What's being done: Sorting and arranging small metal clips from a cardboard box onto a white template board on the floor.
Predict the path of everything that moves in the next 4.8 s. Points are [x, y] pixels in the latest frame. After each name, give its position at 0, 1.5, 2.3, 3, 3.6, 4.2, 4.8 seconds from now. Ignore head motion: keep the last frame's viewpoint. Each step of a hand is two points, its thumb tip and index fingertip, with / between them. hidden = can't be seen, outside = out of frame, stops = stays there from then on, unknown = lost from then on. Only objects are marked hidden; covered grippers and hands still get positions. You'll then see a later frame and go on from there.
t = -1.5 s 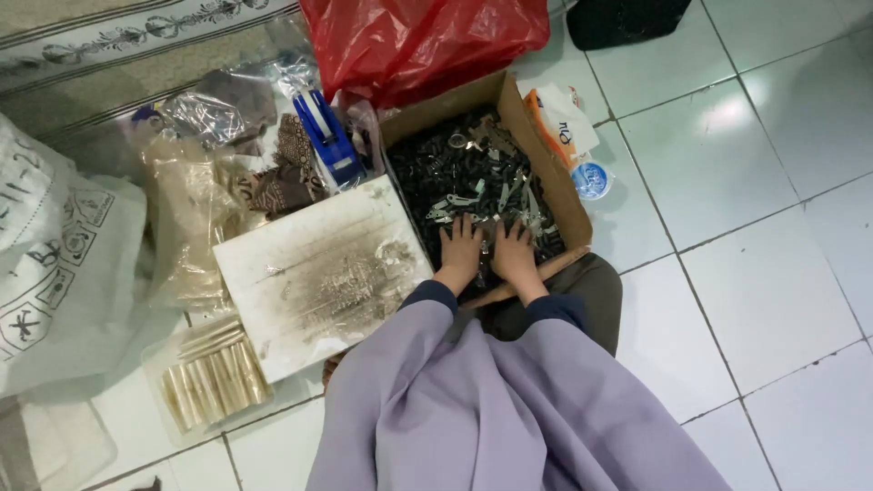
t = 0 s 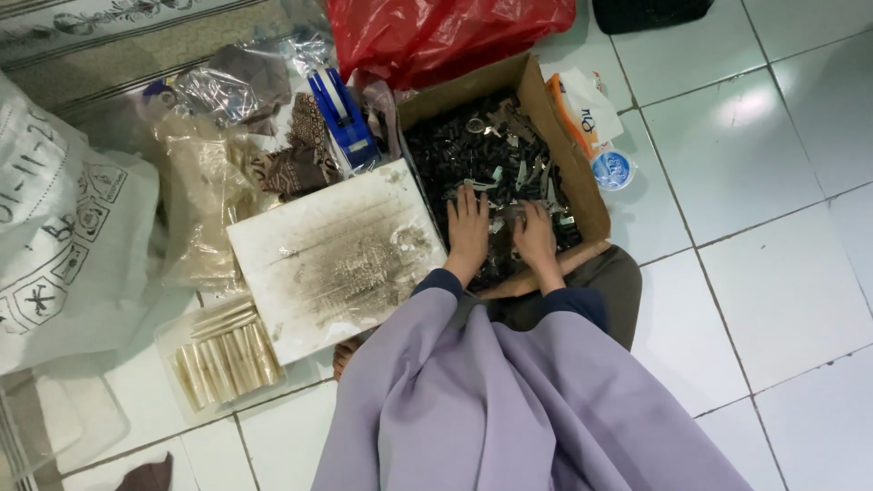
left hand: [485, 224]/[483, 195] [478, 232]/[479, 224] [475, 237]/[478, 239] [478, 214]/[477, 206] [476, 192]/[471, 192] [472, 197]/[475, 192] [496, 210]/[492, 204]
right hand: [519, 215]/[522, 200] [498, 253]/[499, 225] [502, 255]/[500, 226] [513, 227]/[513, 219] [491, 232]/[484, 228] [493, 231]/[490, 217] [501, 205]/[501, 201]

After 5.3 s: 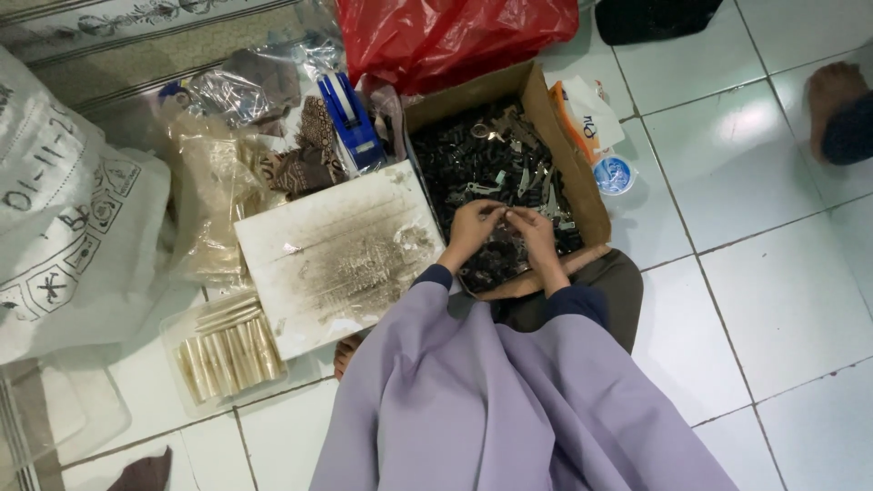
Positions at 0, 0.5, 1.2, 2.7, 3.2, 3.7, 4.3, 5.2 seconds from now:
small pale green metal clip: [505, 209] [511, 209] [509, 218] [368, 221] [370, 222] [372, 219] stops
left hand: [503, 207]/[504, 202] [504, 207]/[494, 204] [507, 229]/[503, 216] [369, 226]/[359, 222] [367, 233]/[355, 220] [403, 189]/[395, 172] [489, 245]/[490, 222] [498, 227]/[498, 216]
right hand: [508, 212]/[509, 208] [519, 208]/[521, 204] [516, 221]/[509, 215] [377, 225]/[376, 218] [386, 215]/[383, 208] [487, 181]/[478, 176] [503, 242]/[499, 222] [507, 220]/[512, 211]

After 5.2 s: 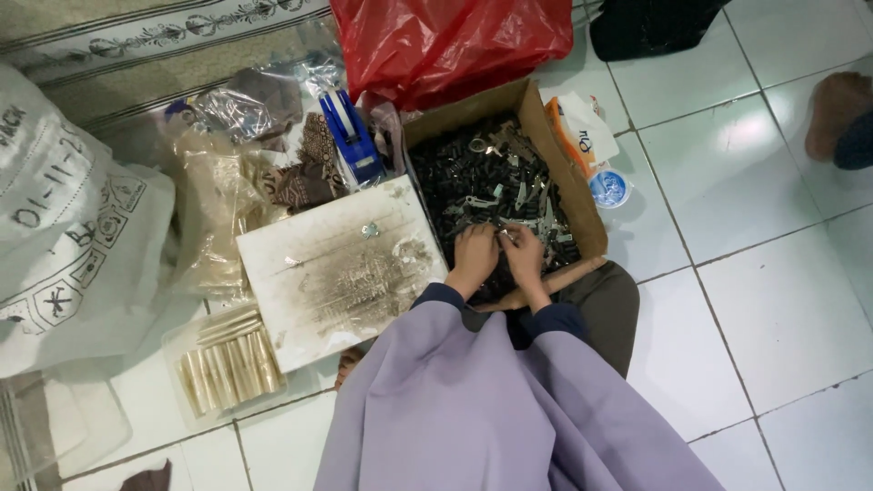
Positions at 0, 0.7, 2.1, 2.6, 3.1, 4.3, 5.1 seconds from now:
small pale green metal clip: [506, 233] [503, 220] [507, 222] [505, 219] [463, 219] [376, 225] [373, 221]
left hand: [494, 239]/[494, 228] [498, 225]/[497, 219] [504, 228]/[506, 220] [505, 224]/[506, 220] [451, 220]/[451, 213] [345, 241]/[326, 227] [342, 240]/[332, 236]
right hand: [502, 232]/[507, 223] [514, 226]/[513, 217] [508, 226]/[508, 222] [508, 224]/[508, 217] [471, 228]/[470, 216] [373, 224]/[374, 217] [372, 223]/[370, 213]

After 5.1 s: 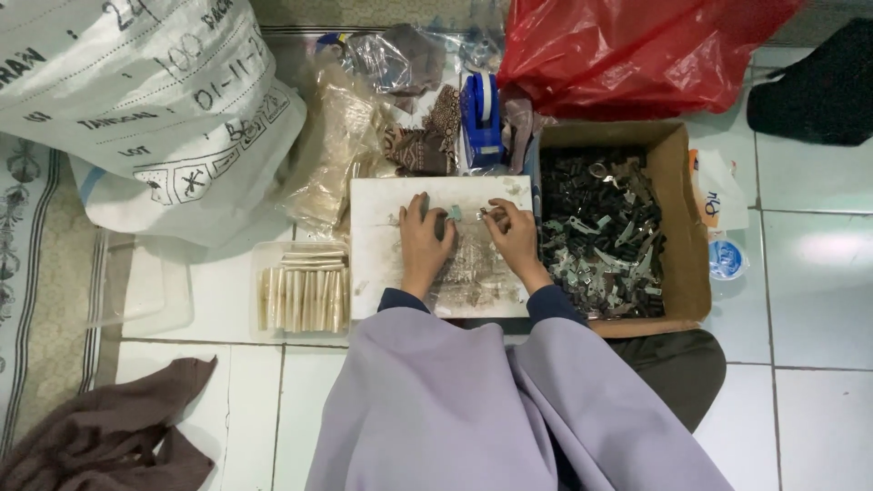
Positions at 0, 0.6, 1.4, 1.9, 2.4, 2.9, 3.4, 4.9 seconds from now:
left hand: [451, 220]/[442, 213] [450, 220]/[442, 211] [439, 206]/[433, 196] [579, 275]/[581, 260] [550, 282]/[560, 267] [562, 272]/[558, 276] [585, 246]/[584, 242] [599, 248]/[595, 243]
right hand: [486, 214]/[488, 204] [486, 218]/[485, 208] [507, 206]/[504, 192] [583, 267]/[583, 254] [575, 284]/[583, 258] [576, 285]/[576, 268] [604, 260]/[613, 248] [608, 258]/[606, 252]

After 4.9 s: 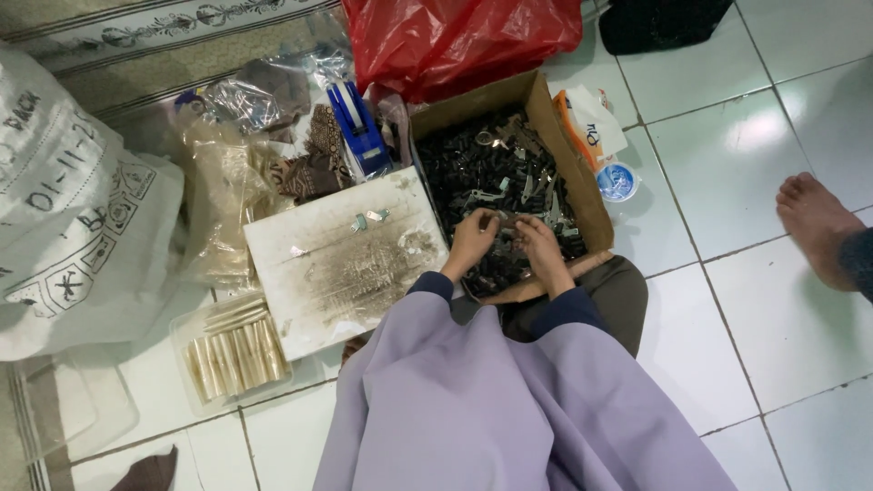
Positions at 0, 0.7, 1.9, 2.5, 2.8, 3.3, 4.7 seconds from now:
small pale green metal clip: [505, 218] [507, 219] [346, 235] [343, 230] [345, 232] [342, 235] [330, 234]
left hand: [497, 218]/[496, 214] [506, 222]/[508, 213] [328, 239]/[329, 233] [331, 241]/[317, 227] [332, 242]/[325, 235] [332, 243]/[324, 240] [480, 249]/[481, 231]
right hand: [515, 222]/[513, 217] [505, 226]/[508, 222] [338, 240]/[341, 234] [342, 230]/[347, 221] [337, 225]/[336, 220] [336, 237]/[344, 229] [492, 260]/[496, 227]

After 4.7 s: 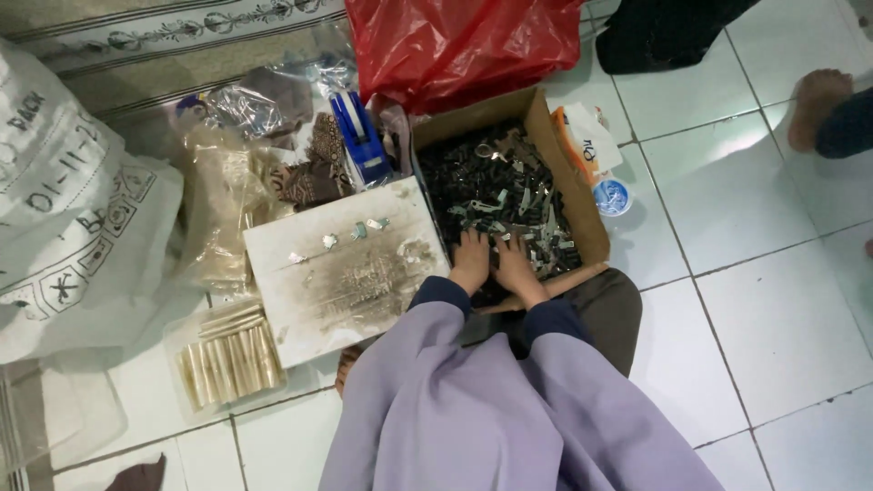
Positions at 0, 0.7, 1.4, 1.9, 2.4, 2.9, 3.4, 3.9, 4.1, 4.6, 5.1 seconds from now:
small pale green metal clip: hidden hidden [514, 240] [504, 229] [507, 229] [507, 234] [504, 234] [505, 228] [506, 230] [509, 228] [431, 238]
left hand: [480, 257]/[481, 240] [479, 260]/[479, 259] [483, 260]/[482, 260] [506, 234]/[498, 228] [501, 232]/[500, 223] [482, 265]/[482, 258] [481, 261]/[481, 264] [493, 227]/[503, 219] [499, 231]/[503, 222] [508, 229]/[510, 222] [425, 239]/[426, 232]
right hand: [492, 268]/[496, 236] [496, 250]/[498, 245] [514, 242]/[513, 232] [515, 235]/[520, 225] [521, 232]/[519, 225] [515, 237]/[515, 228] [510, 237]/[510, 231] [512, 237]/[515, 226] [513, 237]/[516, 229] [512, 234]/[513, 225] [434, 237]/[435, 232]

